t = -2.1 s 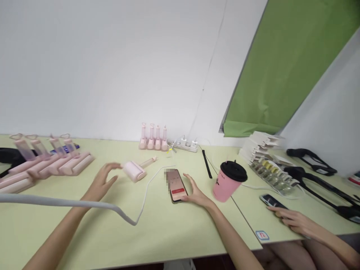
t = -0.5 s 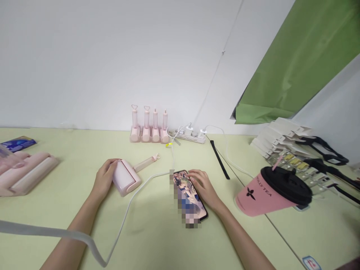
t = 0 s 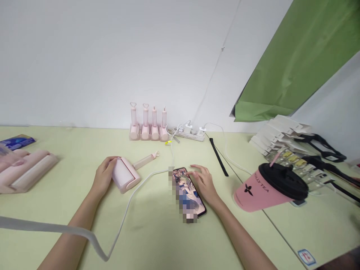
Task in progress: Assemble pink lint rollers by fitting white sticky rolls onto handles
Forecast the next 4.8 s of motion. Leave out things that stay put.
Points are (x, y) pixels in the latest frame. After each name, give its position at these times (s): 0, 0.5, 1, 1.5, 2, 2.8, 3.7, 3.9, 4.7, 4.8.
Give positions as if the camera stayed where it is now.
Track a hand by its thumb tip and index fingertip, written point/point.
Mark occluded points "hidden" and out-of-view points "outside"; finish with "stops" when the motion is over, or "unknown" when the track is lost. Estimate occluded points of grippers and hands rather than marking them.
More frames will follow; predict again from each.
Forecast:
right hand: (193, 173)/(185, 174) (192, 174)/(185, 171) (188, 179)/(182, 172) (191, 175)/(184, 171) (194, 173)/(185, 183) (193, 174)/(186, 185) (192, 174)/(184, 178) (191, 174)/(185, 182) (191, 175)/(185, 186) (190, 175)/(184, 186)

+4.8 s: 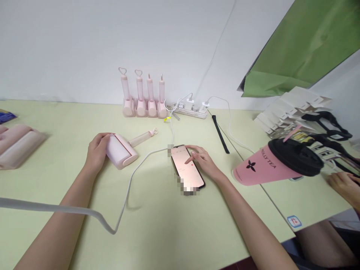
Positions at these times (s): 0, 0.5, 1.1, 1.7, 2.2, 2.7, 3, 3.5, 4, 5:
black smartphone: (188, 169) (188, 169) (188, 169) (188, 169) (188, 169) (188, 169) (188, 169) (188, 169) (188, 169) (181, 163)
right hand: (191, 152)/(185, 163) (191, 152)/(184, 162) (193, 151)/(187, 147) (191, 185)/(190, 145) (193, 191)/(191, 147) (194, 164)/(188, 152) (193, 161)/(185, 158) (192, 161)/(185, 155) (194, 160)/(191, 170) (180, 176)/(191, 157)

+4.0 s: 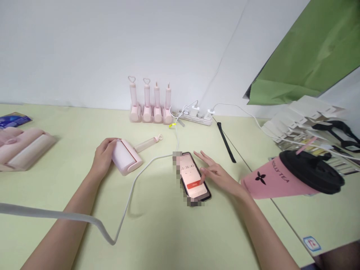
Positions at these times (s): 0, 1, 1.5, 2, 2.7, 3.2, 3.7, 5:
black smartphone: (193, 178) (186, 171) (201, 184) (207, 176) (215, 178) stops
pink lint roller frame: (132, 152) hidden hidden (119, 194) (158, 163) (145, 176) (136, 187) (143, 187)
white sticky roll: hidden hidden hidden hidden (148, 156) (134, 169) (127, 174) (107, 177)
translucent roller cover: (123, 156) hidden hidden (104, 191) (89, 161) (64, 180) (24, 213) (24, 213)
translucent pink handle sleeve: (146, 144) hidden hidden (146, 200) (172, 169) (162, 184) (154, 184) (159, 195)
pink heart-shaped handle cap: (159, 138) hidden hidden (169, 191) hidden hidden hidden hidden
right hand: (200, 169)/(196, 179) (184, 185)/(196, 166) (197, 200)/(212, 169) (205, 186)/(218, 173) (167, 172)/(174, 167) (156, 182)/(164, 174) (153, 182)/(160, 176) (163, 183)/(165, 181)

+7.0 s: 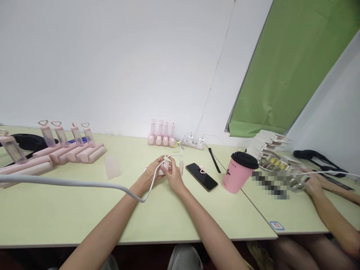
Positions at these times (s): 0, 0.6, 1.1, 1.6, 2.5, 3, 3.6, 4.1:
pink lint roller frame: (165, 167) (162, 169) (163, 172) (161, 170) (160, 169) (178, 161) (191, 168) (191, 168)
white sticky roll: (161, 170) (160, 171) (160, 172) (158, 169) (156, 170) (152, 169) (144, 169) (155, 167)
left hand: (165, 174)/(167, 160) (162, 174)/(166, 162) (160, 176)/(164, 164) (160, 171)/(160, 160) (159, 172)/(159, 163) (158, 172)/(156, 161) (157, 174)/(156, 157) (148, 169)/(147, 161)
right hand: (162, 167)/(166, 157) (164, 167)/(161, 159) (163, 171)/(159, 164) (161, 167)/(162, 163) (159, 169)/(155, 162) (167, 166)/(163, 161) (156, 174)/(155, 167) (161, 174)/(162, 163)

